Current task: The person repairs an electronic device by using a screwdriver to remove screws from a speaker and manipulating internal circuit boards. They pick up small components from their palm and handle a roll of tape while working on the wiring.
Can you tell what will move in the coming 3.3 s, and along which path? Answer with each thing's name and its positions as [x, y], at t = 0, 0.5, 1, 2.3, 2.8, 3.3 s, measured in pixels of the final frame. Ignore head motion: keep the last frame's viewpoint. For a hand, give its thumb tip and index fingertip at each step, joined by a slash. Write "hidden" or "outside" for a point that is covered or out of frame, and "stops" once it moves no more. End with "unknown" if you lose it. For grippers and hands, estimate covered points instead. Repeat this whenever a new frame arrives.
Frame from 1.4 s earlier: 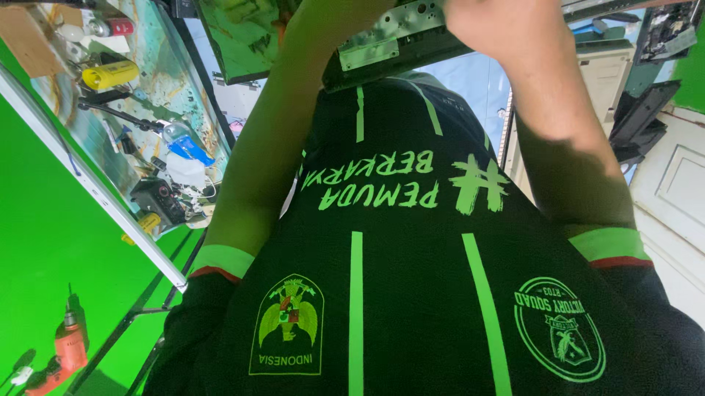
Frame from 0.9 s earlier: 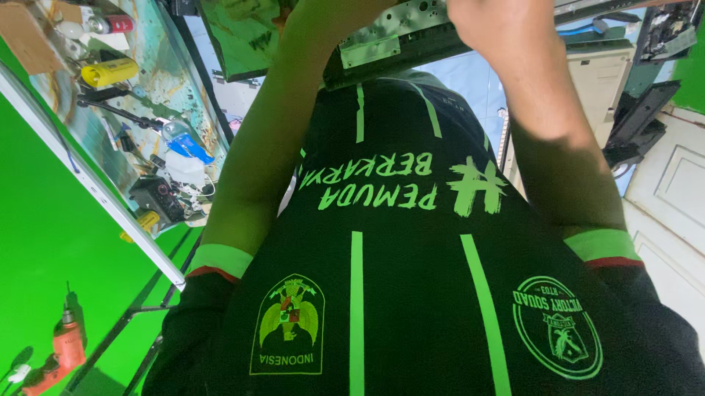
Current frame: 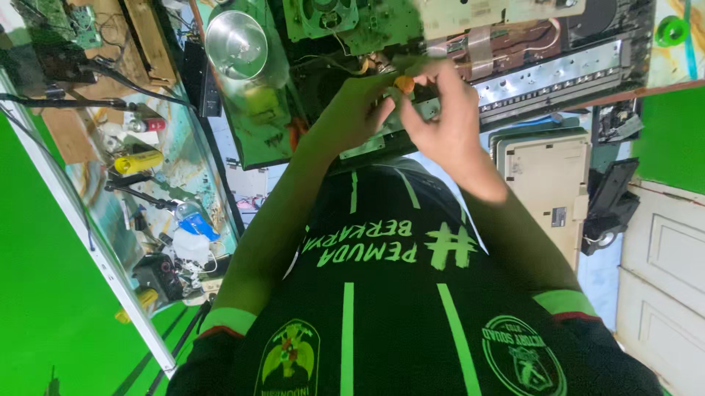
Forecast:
orange-handled screwdriver: [404, 84] [407, 90] [409, 76] [359, 67] [359, 71] [313, 78]
left hand: [393, 99]/[402, 75] [393, 105]/[405, 76] [402, 102]/[406, 84] [354, 99]/[349, 89] [353, 102]/[354, 97] [328, 70]/[361, 50]
right hand: [399, 91]/[413, 67] [398, 91]/[402, 64] [401, 83]/[400, 55] [388, 97]/[390, 96] [391, 98]/[401, 98] [398, 126]/[405, 126]

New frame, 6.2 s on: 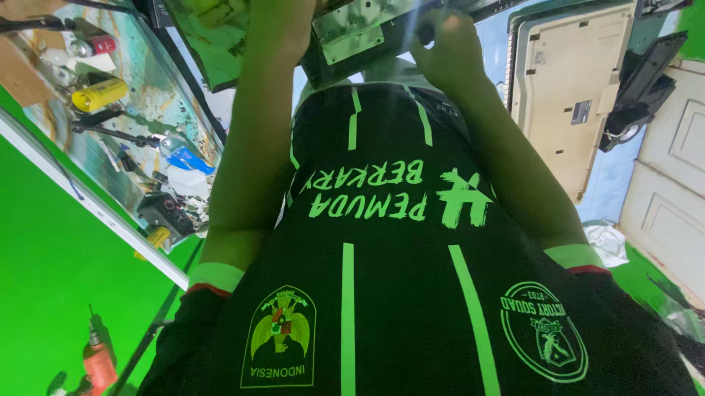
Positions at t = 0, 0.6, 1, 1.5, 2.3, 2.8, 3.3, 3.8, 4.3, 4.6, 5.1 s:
small metal screw: hidden hidden hidden hidden hidden [259, 52] [182, 145] [167, 142] [101, 110] [64, 92] [38, 55]
left hand: outside/[319, 3] [391, 4]/[395, 30] [398, 11]/[398, 21] outside outside outside [147, 96]/[196, 130] [142, 82]/[184, 111] unknown
right hand: [412, 34]/[418, 32] [449, 19]/[454, 6] [454, 19]/[458, 13] [442, 31]/[452, 19] [364, 38]/[353, 16] [282, 79]/[278, 71] [191, 165]/[184, 164] [171, 159]/[162, 156] [167, 94]/[163, 102] [187, 83]/[182, 84] [194, 90]/[188, 82]

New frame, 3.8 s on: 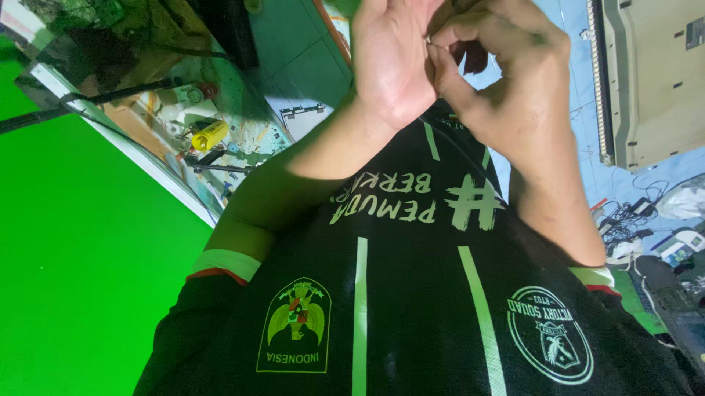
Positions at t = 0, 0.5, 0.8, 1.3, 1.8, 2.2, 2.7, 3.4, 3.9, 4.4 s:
small metal screw: [427, 40] [331, 35] [282, 33] outside outside outside outside outside outside outside
right hand: [443, 53]/[445, 42] outside outside [400, 11]/[393, 3] [353, 33]/[357, 35] outside outside outside outside outside

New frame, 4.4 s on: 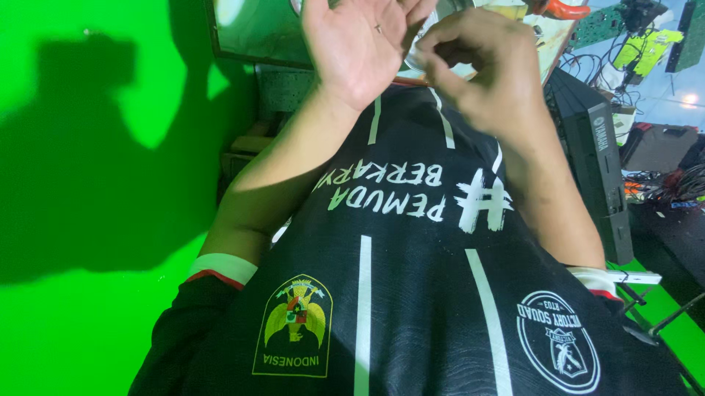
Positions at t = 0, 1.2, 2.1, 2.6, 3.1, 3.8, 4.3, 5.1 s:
small metal screw: [378, 29] [410, 68] hidden hidden [443, 100] [433, 97] hidden hidden
second small metal screw: hidden [413, 58] [436, 83] [447, 95] [445, 97] [435, 93] hidden hidden
left hand: outside outside/[417, 40] outside/[441, 34] unknown
right hand: [432, 60]/[433, 52] [426, 83]/[439, 72] [437, 77]/[446, 76] [458, 96]/[459, 89] [454, 98]/[457, 91] [438, 92]/[447, 85] [441, 49]/[446, 52] [451, 45]/[458, 37]

